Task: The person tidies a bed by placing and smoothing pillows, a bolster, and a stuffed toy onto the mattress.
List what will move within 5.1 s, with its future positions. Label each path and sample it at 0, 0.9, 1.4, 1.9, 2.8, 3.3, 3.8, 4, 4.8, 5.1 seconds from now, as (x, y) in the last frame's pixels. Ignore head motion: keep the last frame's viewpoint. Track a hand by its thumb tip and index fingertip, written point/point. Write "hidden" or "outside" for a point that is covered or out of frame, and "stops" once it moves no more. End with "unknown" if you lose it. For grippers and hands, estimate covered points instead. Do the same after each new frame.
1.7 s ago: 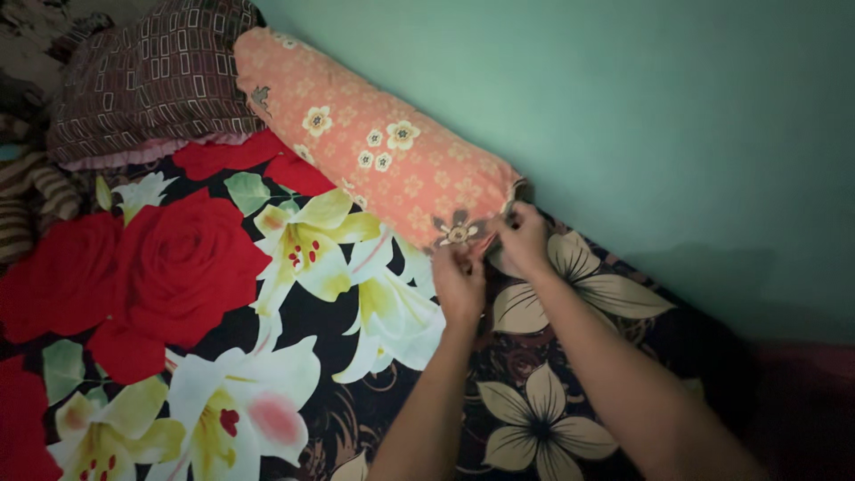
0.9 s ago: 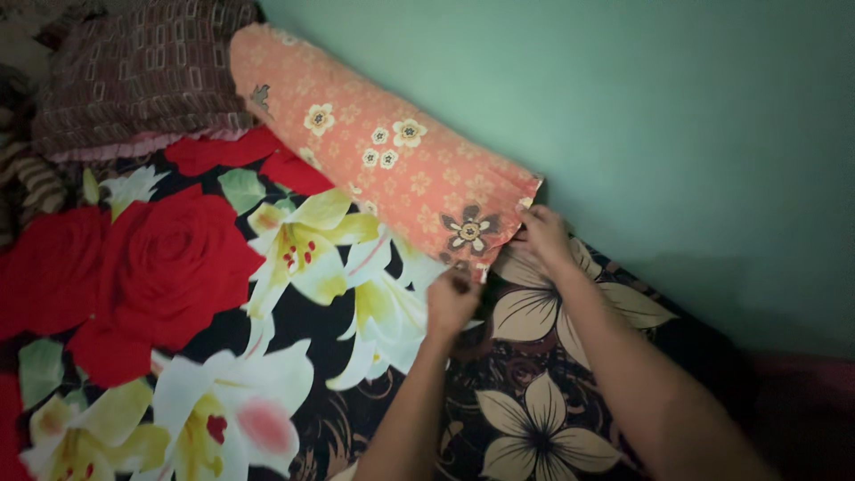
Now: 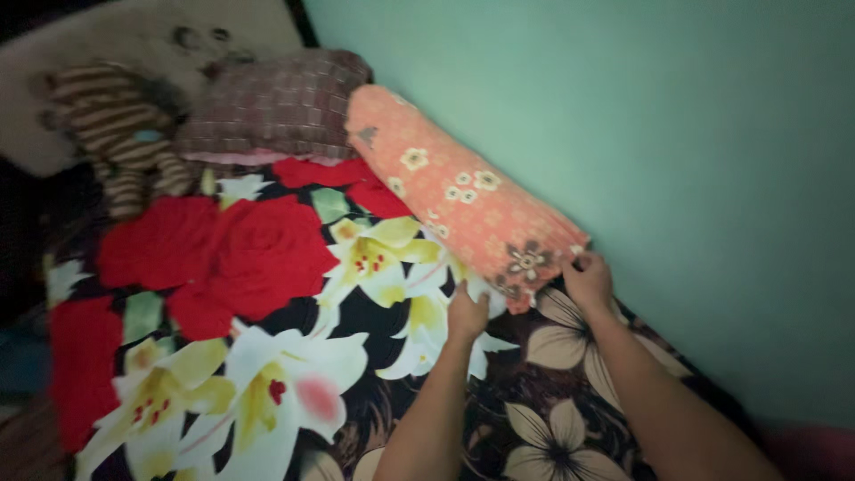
orange floral bolster: (457, 190) (496, 232) (470, 227) (402, 245) (443, 239) (432, 241) (426, 232) (436, 236) (447, 263) (430, 290)
left hand: (485, 290)/(458, 276) (528, 281)/(495, 266) (478, 293)/(475, 295) (402, 314)/(398, 316) (459, 305)/(455, 302) (456, 305)/(450, 301) (480, 302)/(480, 298) (490, 300)/(472, 283) (497, 329)/(477, 307) (466, 332)/(445, 308)
right hand: (566, 254)/(583, 250) (623, 270)/(654, 250) (543, 257)/(568, 252) (491, 286)/(508, 287) (547, 263)/(560, 263) (488, 283)/(517, 236) (516, 247)/(548, 219) (534, 259)/(555, 254) (526, 288)/(548, 257) (518, 292)/(539, 259)

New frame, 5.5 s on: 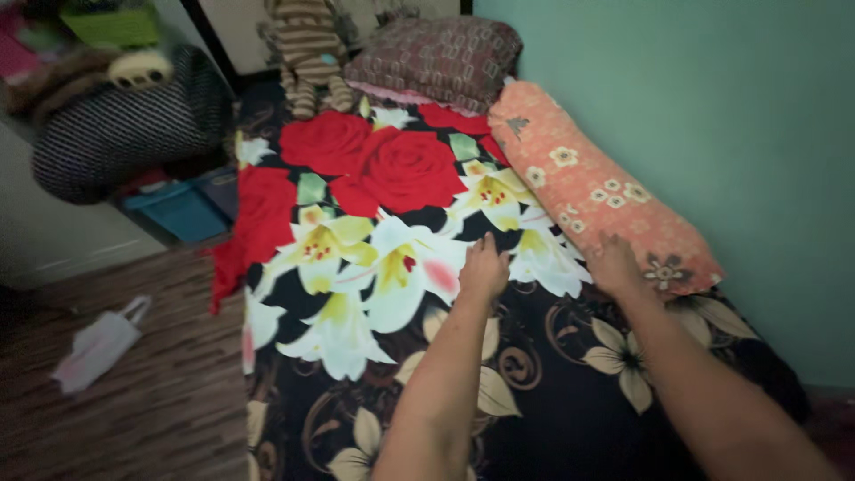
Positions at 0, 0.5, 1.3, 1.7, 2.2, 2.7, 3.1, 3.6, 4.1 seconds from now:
left hand: (507, 256)/(488, 235) (383, 304)/(357, 284) (220, 364)/(187, 344) (162, 395)/(147, 367) (146, 389)/(130, 360) (123, 379)/(112, 344) (136, 395)/(139, 353) outside/(150, 447) outside
right hand: (587, 248)/(600, 236) (477, 284)/(497, 264) (298, 311)/(322, 282) (256, 350)/(289, 323) (229, 351)/(262, 320) (217, 369)/(256, 341) (192, 428)/(238, 401) outside outside

